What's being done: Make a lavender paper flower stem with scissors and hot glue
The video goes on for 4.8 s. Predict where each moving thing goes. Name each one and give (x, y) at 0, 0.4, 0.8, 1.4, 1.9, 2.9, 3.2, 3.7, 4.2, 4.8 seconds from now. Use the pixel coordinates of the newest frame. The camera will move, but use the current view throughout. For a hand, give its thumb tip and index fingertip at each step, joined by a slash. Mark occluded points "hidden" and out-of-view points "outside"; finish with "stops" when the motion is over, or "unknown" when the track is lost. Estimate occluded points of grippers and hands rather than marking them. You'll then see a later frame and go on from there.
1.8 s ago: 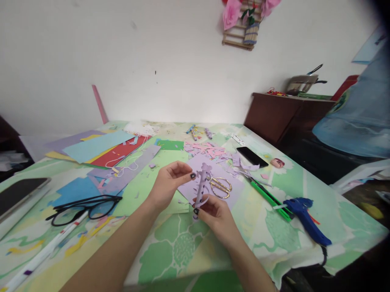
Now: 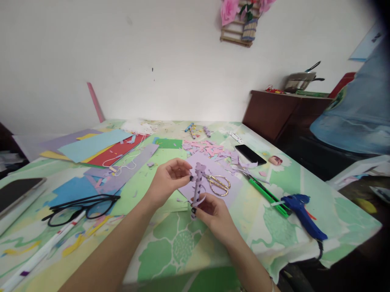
lavender rolled paper stem: (197, 191) (197, 191) (196, 192) (196, 192) (197, 192) (202, 201) (203, 201) (205, 202) stops
blue hot glue gun: (300, 209) (300, 209) (300, 209) (300, 209) (300, 209) (300, 209) (300, 209) (301, 208) (312, 209) (236, 219)
left hand: (193, 176)/(191, 170) (195, 176)/(191, 170) (195, 177)/(189, 171) (195, 177)/(190, 169) (194, 175)/(190, 167) (197, 192)/(202, 170) (198, 192)/(205, 172) stops
right hand: (192, 209)/(193, 207) (192, 210)/(193, 207) (192, 210)/(193, 207) (191, 211)/(192, 208) (194, 211)/(195, 205) (200, 219)/(199, 214) (205, 222)/(202, 207) (294, 209)/(308, 208) (303, 214)/(312, 214) (229, 235)/(224, 222)

